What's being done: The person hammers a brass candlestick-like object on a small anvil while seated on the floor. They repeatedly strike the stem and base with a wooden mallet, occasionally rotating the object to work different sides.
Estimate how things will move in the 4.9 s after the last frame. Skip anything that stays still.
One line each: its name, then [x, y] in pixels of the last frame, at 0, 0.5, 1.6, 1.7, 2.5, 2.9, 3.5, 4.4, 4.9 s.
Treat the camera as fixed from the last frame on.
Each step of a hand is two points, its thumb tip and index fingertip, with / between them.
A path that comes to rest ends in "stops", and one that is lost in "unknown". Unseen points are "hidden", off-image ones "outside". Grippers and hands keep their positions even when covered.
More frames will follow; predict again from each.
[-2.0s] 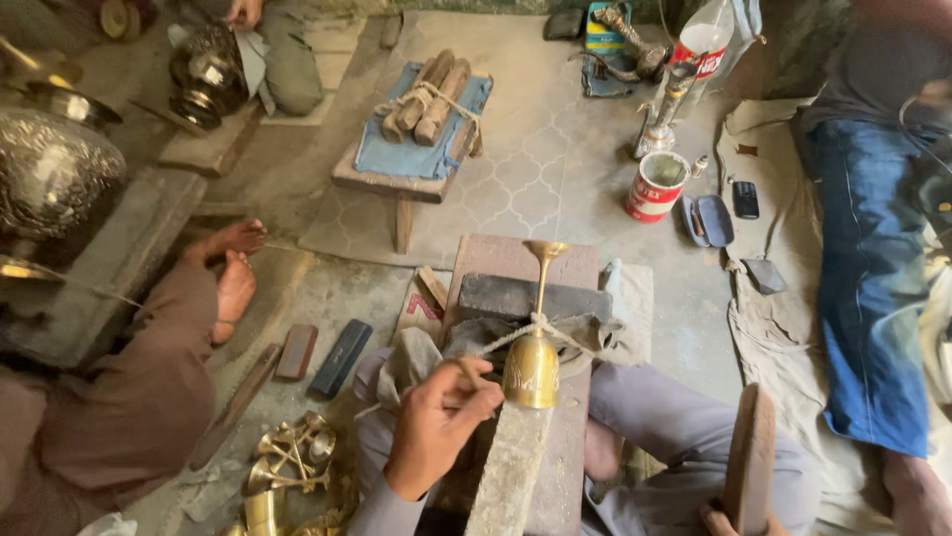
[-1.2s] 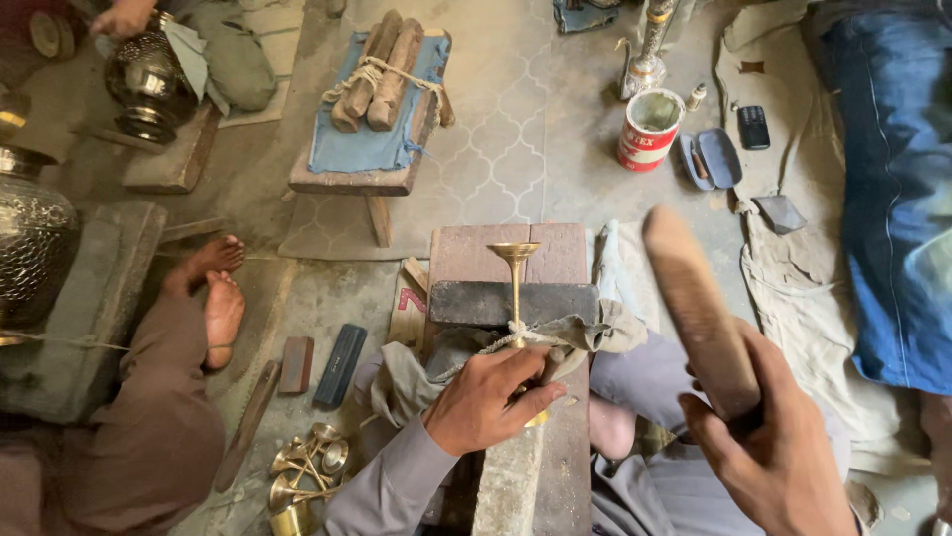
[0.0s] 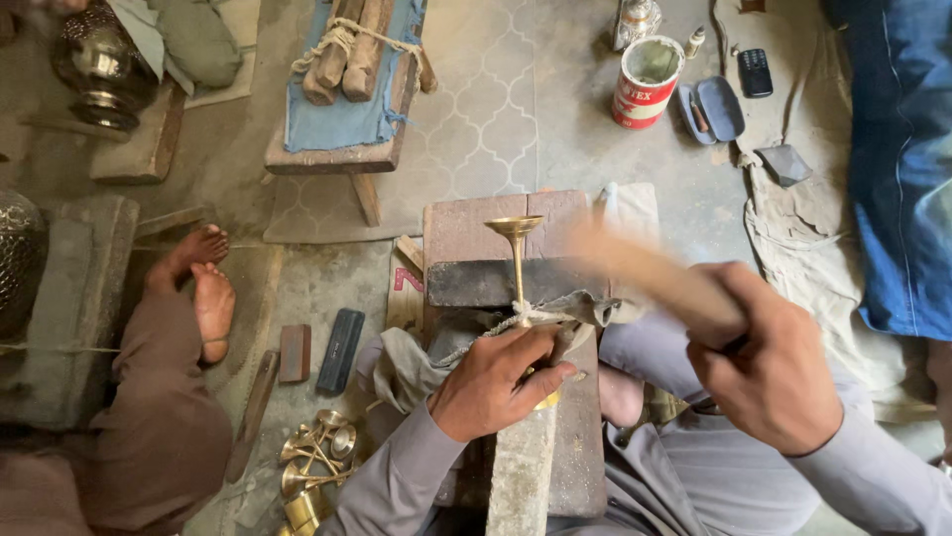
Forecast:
long wooden mallet stick: [702, 305] [727, 268] [683, 320] [708, 302] [746, 317] [699, 328] [701, 309] [772, 391] [773, 285]
small metal chisel: [552, 353] [553, 353] [552, 361] [552, 358] [550, 357] [550, 366] [552, 355] [499, 335] [541, 305]
left hand: [571, 374]/[553, 349] [567, 374]/[554, 346] [569, 380]/[552, 358] [567, 376]/[553, 351] [571, 379]/[562, 339] [569, 376]/[560, 342] [569, 375]/[555, 350] [519, 344]/[508, 318] [561, 321]/[538, 292]
right hand: [698, 343]/[690, 284] [687, 336]/[691, 300] [709, 335]/[679, 295] [694, 346]/[689, 285] [704, 344]/[737, 301] [710, 355]/[698, 296] [690, 343]/[708, 305] [734, 422]/[757, 392] [736, 332]/[777, 269]

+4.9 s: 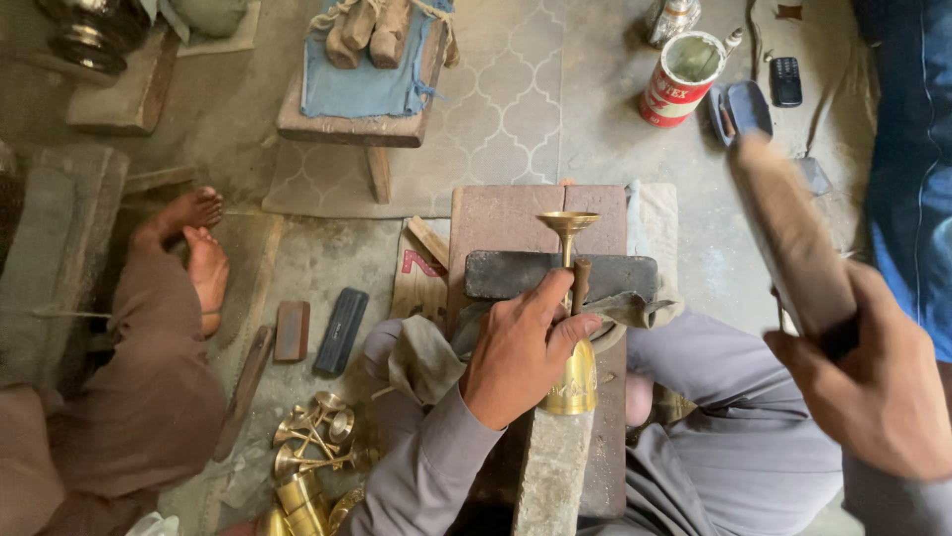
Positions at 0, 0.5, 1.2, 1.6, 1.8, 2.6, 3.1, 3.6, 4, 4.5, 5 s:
long wooden mallet stick: [815, 290] [769, 272] [793, 302] [804, 337] [807, 370] [796, 438] [804, 436] [887, 369] [797, 372] [823, 385] [842, 415]
small metal chisel: [577, 299] [582, 305] [595, 318] [597, 334] [604, 343] [605, 363] [572, 343] [591, 340] [611, 351] [617, 357] [607, 363]
left hand: [599, 317]/[572, 286] [603, 328]/[577, 291] [610, 343]/[590, 304] [612, 355]/[601, 317] [607, 361]/[614, 324] [595, 374]/[616, 347] [589, 363]/[594, 336] [616, 360]/[595, 321] [626, 374]/[625, 332] [591, 360]/[627, 341] [610, 378]/[626, 341]
right hand: [773, 335]/[819, 274] [796, 302]/[767, 244] [780, 350]/[802, 281] [808, 378]/[822, 305] [815, 401]/[826, 331] [815, 467]/[839, 403] [823, 454]/[834, 399] [824, 397]/[855, 346] [813, 399]/[840, 337] [824, 414]/[835, 351] [822, 431]/[856, 377]

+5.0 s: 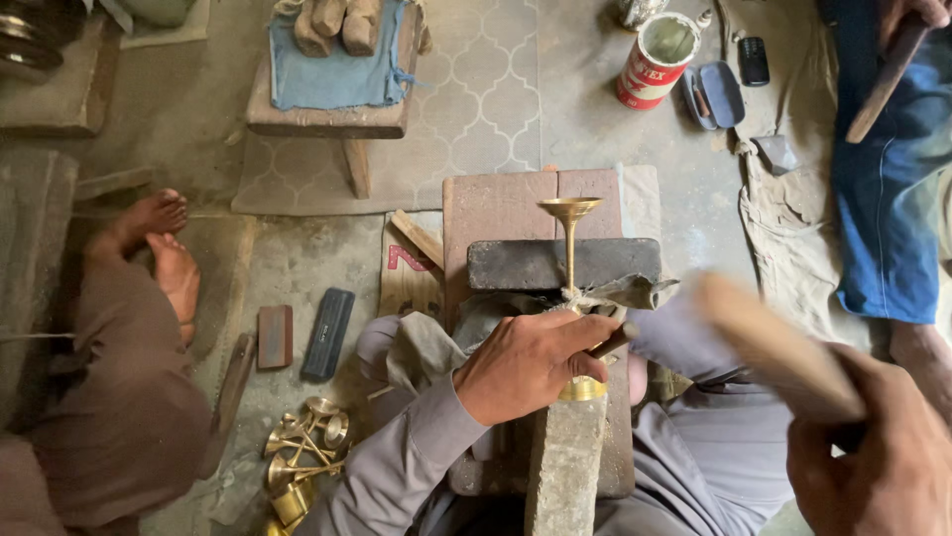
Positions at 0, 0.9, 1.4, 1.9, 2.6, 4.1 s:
long wooden mallet stick: [818, 387] [837, 379] [776, 377] [844, 302] [714, 209] [735, 219]
small metal chisel: [601, 350] [447, 355] [453, 366] [546, 294] [562, 300] [559, 312]
left hand: [604, 365]/[619, 327] [476, 360]/[468, 352] [479, 377]/[465, 361] [573, 305]/[541, 282] [586, 314]/[553, 288] [580, 318]/[555, 301]
right hand: [801, 403]/[830, 351] [790, 415]/[832, 375] [743, 405]/[767, 386] [797, 347]/[832, 306] [740, 232]/[703, 181] [758, 238]/[727, 190]

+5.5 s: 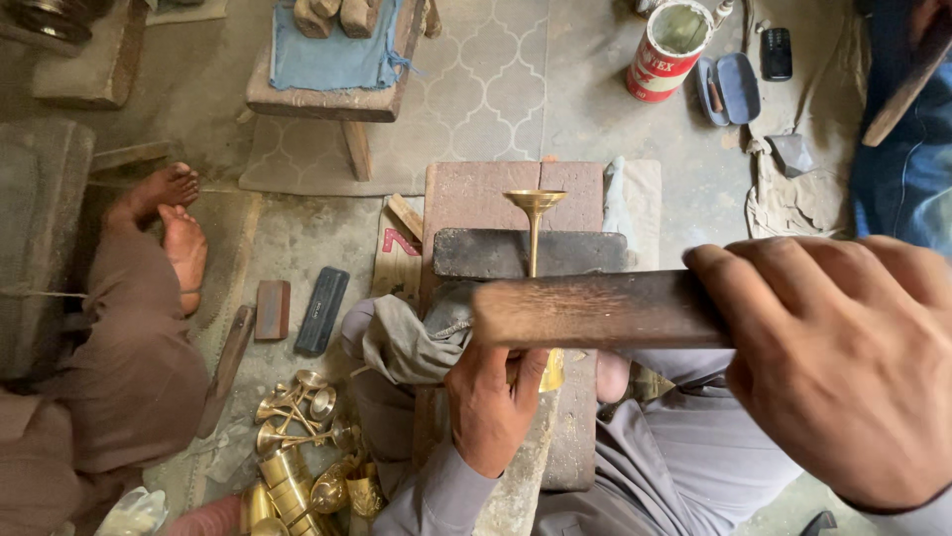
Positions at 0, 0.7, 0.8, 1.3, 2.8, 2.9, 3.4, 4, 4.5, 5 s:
long wooden mallet stick: [707, 310] [717, 335] [717, 329] [717, 364] [593, 354] [602, 345] [713, 391] [773, 276] [785, 258] [781, 252]
small metal chisel: [513, 362] [517, 373] [519, 374] [464, 329] [497, 350] [500, 344] [515, 307] [565, 303] [559, 302] [554, 302]
engraved brass goblet: [533, 292] [533, 292] [533, 292] [533, 292] [546, 296] [551, 287] [566, 280] stops
left hand: [547, 343]/[523, 328] [547, 359]/[525, 337] [546, 362]/[525, 333] [490, 331]/[472, 328] [513, 363]/[503, 345] [514, 362]/[500, 344] [537, 318]/[519, 291] [588, 321]/[569, 295] [581, 320]/[561, 301] [579, 320]/[557, 305]
right hand: [742, 323]/[704, 244] [769, 357]/[735, 264] [768, 365]/[742, 271] [709, 397]/[715, 317] [535, 366]/[577, 323] [547, 375]/[583, 324] [659, 405]/[695, 377] [737, 303]/[768, 223] [777, 279]/[772, 215] [774, 269]/[770, 205]

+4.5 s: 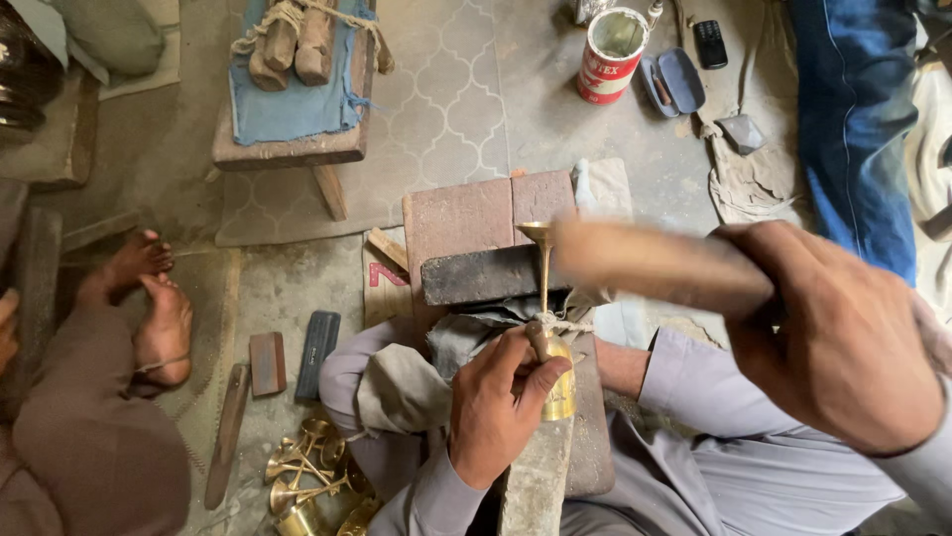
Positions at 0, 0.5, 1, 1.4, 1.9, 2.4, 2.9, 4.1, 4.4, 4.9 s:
long wooden mallet stick: [744, 283] [740, 276] [737, 286] [755, 304] [757, 326] [769, 352] [782, 372] [769, 372] [786, 327] [731, 294]
small metal chisel: [540, 347] [536, 348] [537, 354] [536, 357] [530, 384] [525, 395] [536, 418] [532, 346] [526, 329] [553, 345]
left hand: [564, 363]/[543, 345] [562, 363]/[539, 349] [563, 368]/[542, 352] [565, 367]/[536, 359] [570, 376]/[542, 369] [561, 378]/[528, 372] [569, 400]/[551, 389] [559, 358]/[550, 350] [547, 349]/[532, 322] [574, 358]/[548, 324]
right hand: [740, 302]/[725, 242] [736, 293]/[721, 233] [745, 300]/[724, 248] [745, 303]/[722, 273] [760, 338]/[731, 278] [765, 369]/[738, 300] [780, 394]/[759, 321] [770, 402]/[750, 334] [757, 361]/[791, 307] [762, 304]/[745, 244]

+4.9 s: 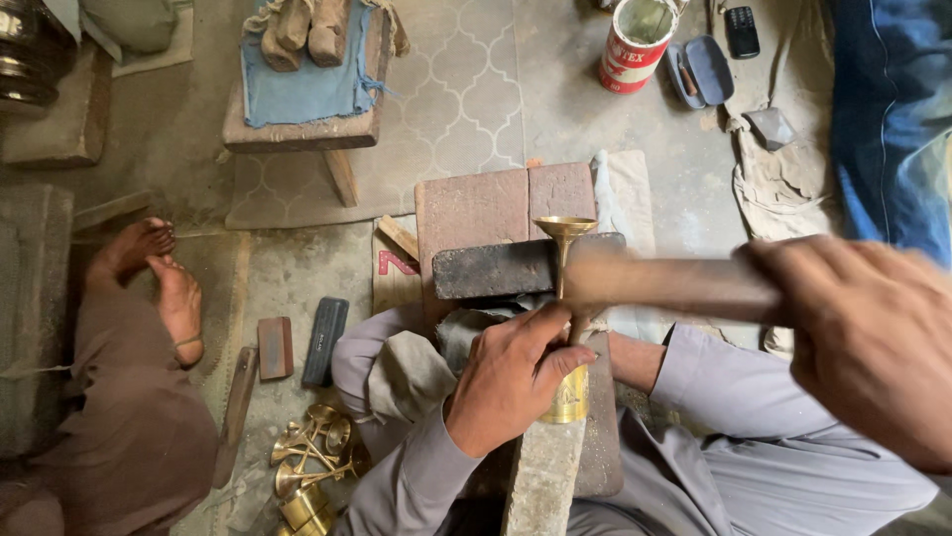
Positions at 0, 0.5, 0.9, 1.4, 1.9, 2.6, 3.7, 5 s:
long wooden mallet stick: [766, 292] [773, 297] [778, 311] [791, 318] [785, 320] [785, 342] [789, 373] [787, 408]
small metal chisel: [574, 337] [573, 338] [575, 340] [571, 344] [567, 341] [547, 372] [543, 397] hidden
left hand: [595, 352]/[569, 315] [593, 355]/[572, 329] [597, 356]/[576, 333] [594, 359]/[576, 331] [592, 358]/[566, 335] [596, 366]/[583, 331] [580, 372]/[573, 342] [575, 395]/[571, 377]
right hand: [799, 305]/[786, 240] [812, 318]/[775, 250] [819, 328]/[786, 254] [809, 335]/[792, 263] [813, 353]/[777, 287] [802, 368]/[780, 289] [810, 406]/[796, 310] [810, 441]/[796, 348]

